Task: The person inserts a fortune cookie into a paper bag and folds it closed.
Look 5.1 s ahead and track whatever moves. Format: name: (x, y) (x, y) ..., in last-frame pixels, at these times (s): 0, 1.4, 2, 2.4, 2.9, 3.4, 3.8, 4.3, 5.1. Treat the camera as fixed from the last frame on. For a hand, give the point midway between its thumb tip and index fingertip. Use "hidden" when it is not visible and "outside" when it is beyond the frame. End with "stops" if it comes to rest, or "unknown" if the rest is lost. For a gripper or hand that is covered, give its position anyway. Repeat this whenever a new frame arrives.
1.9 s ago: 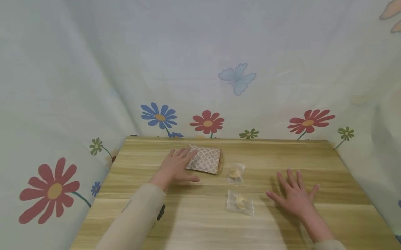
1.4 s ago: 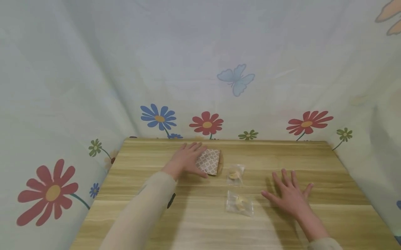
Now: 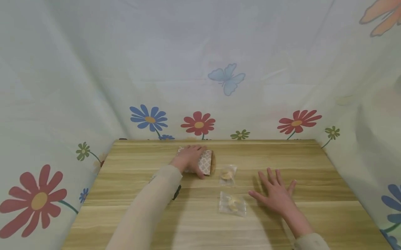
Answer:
patterned paper bag: (203, 162) (200, 166) (201, 168) (201, 169) (201, 170) (199, 170) (199, 170) stops
fortune cookie in clear wrapper: (227, 175) (227, 175) (227, 175) (226, 176) (224, 178) (222, 176) (220, 173) (227, 159) (212, 168)
left hand: (202, 160) (201, 165) (202, 166) (202, 167) (201, 168) stops

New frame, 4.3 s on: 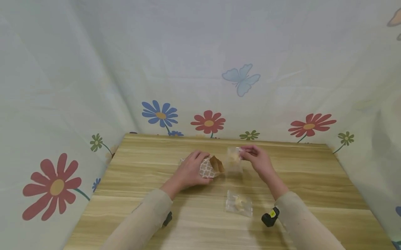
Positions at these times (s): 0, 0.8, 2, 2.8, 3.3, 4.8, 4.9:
fortune cookie in clear wrapper: (235, 158) (220, 167) (219, 170) (218, 166) (217, 165) hidden hidden
right hand: (236, 150) (222, 157) (221, 159) (217, 155) (215, 156) (219, 157) (223, 155)

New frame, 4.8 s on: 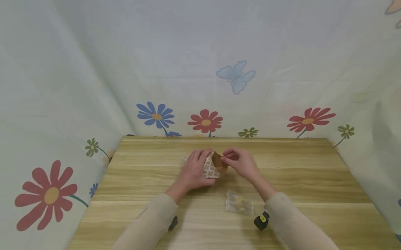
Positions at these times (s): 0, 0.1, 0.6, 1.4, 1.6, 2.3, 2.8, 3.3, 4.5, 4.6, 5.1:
right hand: (218, 157) (221, 155) (220, 159) (223, 159) (227, 162) (232, 187) (232, 193) (232, 196) (230, 202) stops

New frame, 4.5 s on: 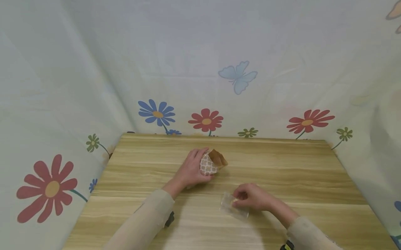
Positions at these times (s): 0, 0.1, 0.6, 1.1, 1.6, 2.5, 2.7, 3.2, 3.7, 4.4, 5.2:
fortune cookie in clear wrapper: (235, 205) (235, 205) (232, 205) (230, 208) (228, 208) (233, 169) (230, 163) (225, 159) (222, 157) (221, 158) (218, 159)
right hand: (229, 200) (229, 200) (226, 200) (224, 204) (223, 202) (233, 163) (229, 158) (222, 154) (219, 152) (220, 151) (218, 155)

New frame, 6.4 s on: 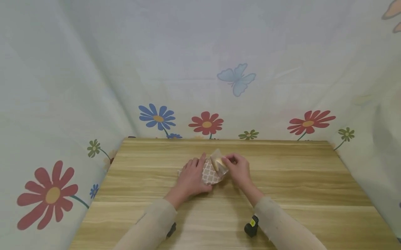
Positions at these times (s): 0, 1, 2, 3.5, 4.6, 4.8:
patterned paper bag: (208, 174) (214, 170) (215, 171) (217, 173) (219, 173) (217, 176)
left hand: (205, 169) (211, 163) (215, 164) (215, 165) (219, 165) (216, 159)
right hand: (219, 158) (223, 159) (225, 159) (221, 172) (226, 162) (227, 160)

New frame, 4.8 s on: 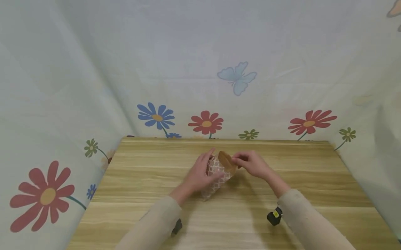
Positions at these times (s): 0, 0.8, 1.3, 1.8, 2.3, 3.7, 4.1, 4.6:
patterned paper bag: (217, 176) (223, 182) (224, 177) (227, 179) (227, 181) (226, 182) stops
left hand: (215, 159) (215, 161) (211, 159) (209, 162) (210, 164) (208, 163) stops
right hand: (227, 160) (229, 156) (234, 161) stops

